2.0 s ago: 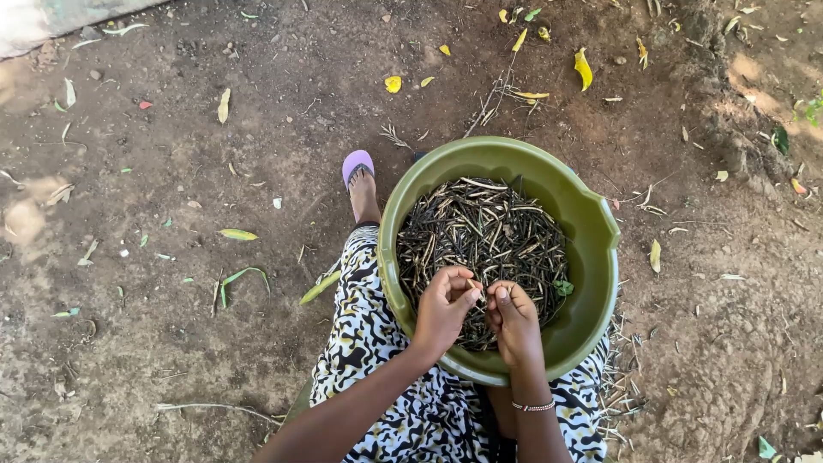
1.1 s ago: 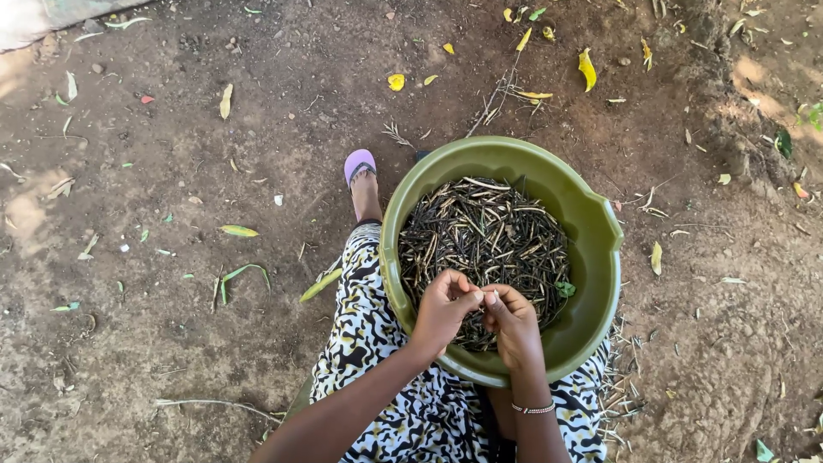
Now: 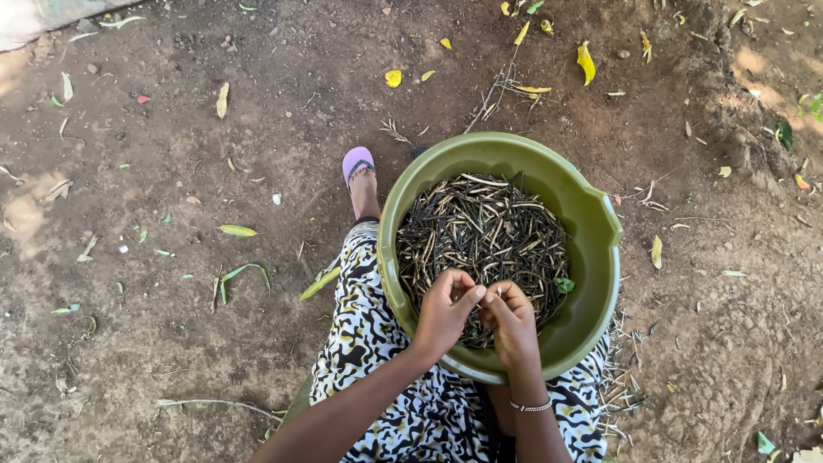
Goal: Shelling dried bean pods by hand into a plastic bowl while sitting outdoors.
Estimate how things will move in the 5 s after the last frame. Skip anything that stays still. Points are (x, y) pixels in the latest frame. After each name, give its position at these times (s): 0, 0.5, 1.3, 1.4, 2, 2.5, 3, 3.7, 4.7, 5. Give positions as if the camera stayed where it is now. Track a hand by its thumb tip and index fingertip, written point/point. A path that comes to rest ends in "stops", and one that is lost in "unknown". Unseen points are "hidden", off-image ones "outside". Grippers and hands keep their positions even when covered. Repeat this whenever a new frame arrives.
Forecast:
left hand: (477, 287)/(470, 288) (490, 298)/(491, 295) (486, 295)/(490, 299) (485, 295)/(490, 298) (477, 292)/(484, 304) (480, 290)/(485, 305) (476, 293)/(484, 309) (481, 292)/(484, 307) (485, 295)/(486, 312) (485, 298)/(488, 314)

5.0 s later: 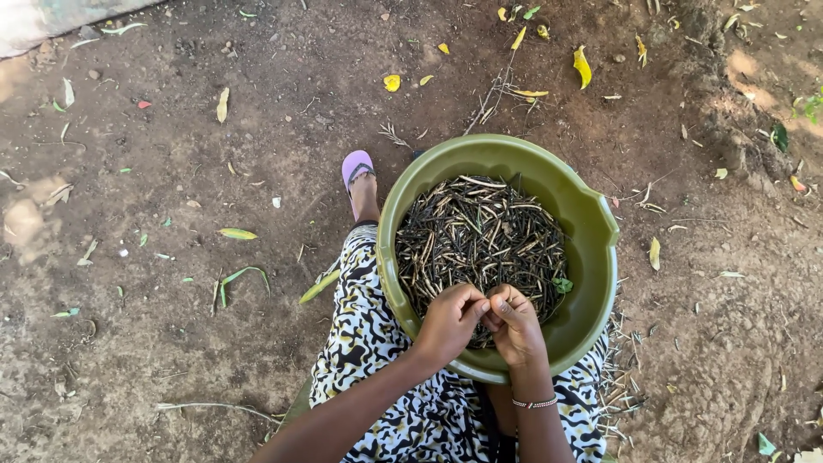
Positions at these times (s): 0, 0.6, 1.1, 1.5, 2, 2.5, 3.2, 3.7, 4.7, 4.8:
left hand: (484, 297)/(487, 312) (490, 304)/(495, 305) (481, 296)/(486, 306) (471, 289)/(482, 302) (475, 290)/(483, 297) (478, 291)/(485, 298) (477, 292)/(484, 299) (476, 292)/(482, 303) (473, 290)/(482, 304) (476, 283)/(481, 292)
right hand: (493, 295)/(498, 304) (499, 293)/(494, 294) (490, 292)/(485, 289) (488, 294)/(485, 286) (487, 296)/(491, 293) (502, 287)/(496, 282) (508, 283)/(497, 276) (489, 290)/(483, 286) (490, 294)/(486, 289) (486, 297)/(482, 293)

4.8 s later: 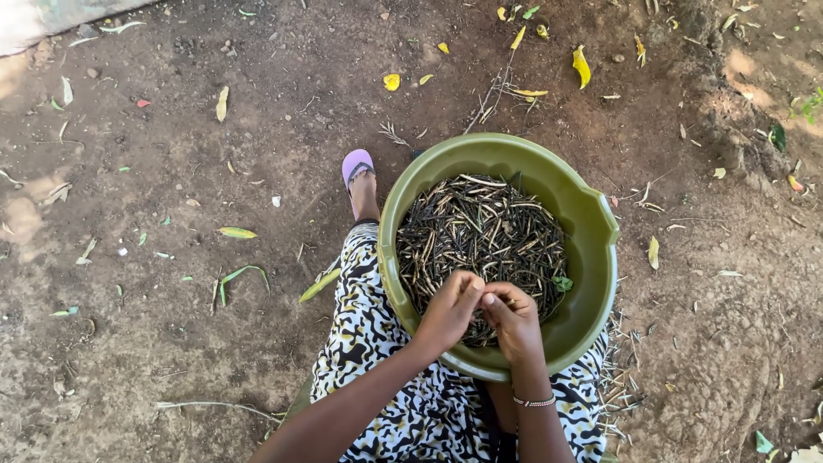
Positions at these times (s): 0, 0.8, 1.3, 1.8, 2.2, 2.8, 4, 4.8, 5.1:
right hand: (487, 296)/(483, 291) (484, 296)/(478, 274) (489, 290)/(489, 279) (485, 291)/(479, 294) (484, 290)/(483, 290) (479, 294)/(477, 293) (479, 294)/(477, 293) (484, 289)/(483, 286) (483, 289)/(486, 287)

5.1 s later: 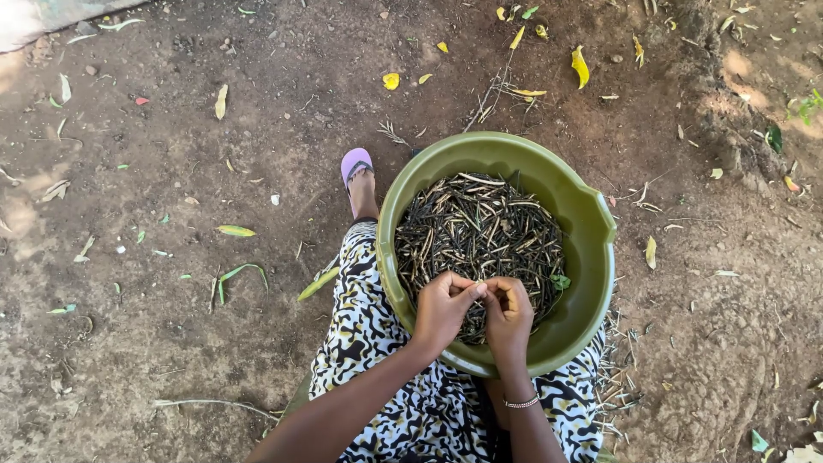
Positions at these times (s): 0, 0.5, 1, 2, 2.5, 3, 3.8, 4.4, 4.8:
green plastic bowl: (495, 255) (495, 255) (495, 255) (495, 255) (495, 255) (495, 255) (470, 306) (473, 294) (490, 301)
dried bean pod: (482, 283) (482, 280) (478, 287) (481, 288) (504, 277) hidden hidden hidden hidden
left hand: (486, 287)/(477, 292) (480, 284)/(482, 285) (471, 281)/(478, 280) (470, 284)/(486, 290) (471, 285)/(481, 281) (483, 293)/(490, 281) (496, 395)/(490, 386) (479, 411)/(477, 396) (471, 410)/(480, 394)
right hand: (481, 286)/(483, 285) (490, 285)/(480, 276) (475, 293)/(482, 288) (494, 290)/(496, 285) (511, 281)/(507, 275) (483, 295)/(480, 291) (633, 348)/(680, 349) (515, 393)/(526, 375) (495, 427)/(511, 410)

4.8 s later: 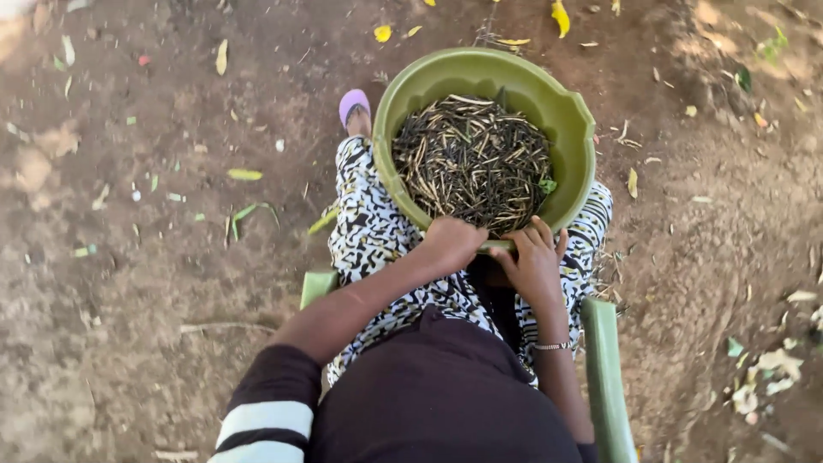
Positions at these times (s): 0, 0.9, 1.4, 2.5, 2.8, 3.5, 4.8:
green plastic bowl: (484, 150) (488, 155) (518, 125) (496, 119) stops
pale dried bean pod: hidden hidden hidden (496, 131) (496, 135) (520, 131) (537, 150)
left hand: (472, 250)/(479, 237) (466, 248)/(481, 239) (491, 234)/(496, 227) (528, 256)/(538, 259) (490, 270)/(491, 275) (517, 120)/(516, 129) (540, 141)/(539, 139)
right hand: (493, 250)/(506, 240) (523, 254)/(511, 239) (544, 155)/(534, 155) (507, 142)/(502, 141) (508, 145)/(505, 144) (524, 147)/(526, 142) (540, 157)/(538, 157)

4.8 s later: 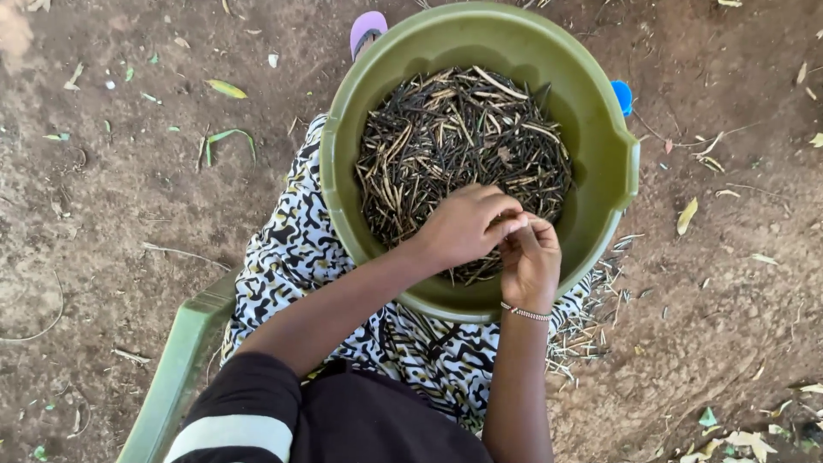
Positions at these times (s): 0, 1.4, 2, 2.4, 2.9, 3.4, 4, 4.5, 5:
pale dried bean pod: (518, 219) (517, 226) (512, 221) (528, 222) (534, 226) (534, 228) (490, 209) (512, 217) (513, 220)
left hand: (517, 222)/(520, 214) (512, 222)/(512, 236) (504, 211)/(503, 214) (510, 221)/(512, 217) (512, 221)/(512, 226) (520, 234)/(521, 226) (500, 162)/(533, 176) (515, 212)/(527, 199) (522, 217)/(523, 199)
right hand: (527, 221)/(525, 218) (526, 223)/(525, 209) (512, 225)/(514, 213) (534, 221)/(530, 213) (524, 224)/(530, 221) (529, 226)/(533, 218) (618, 243)/(639, 226) (514, 227)/(497, 241) (513, 222)/(493, 237)

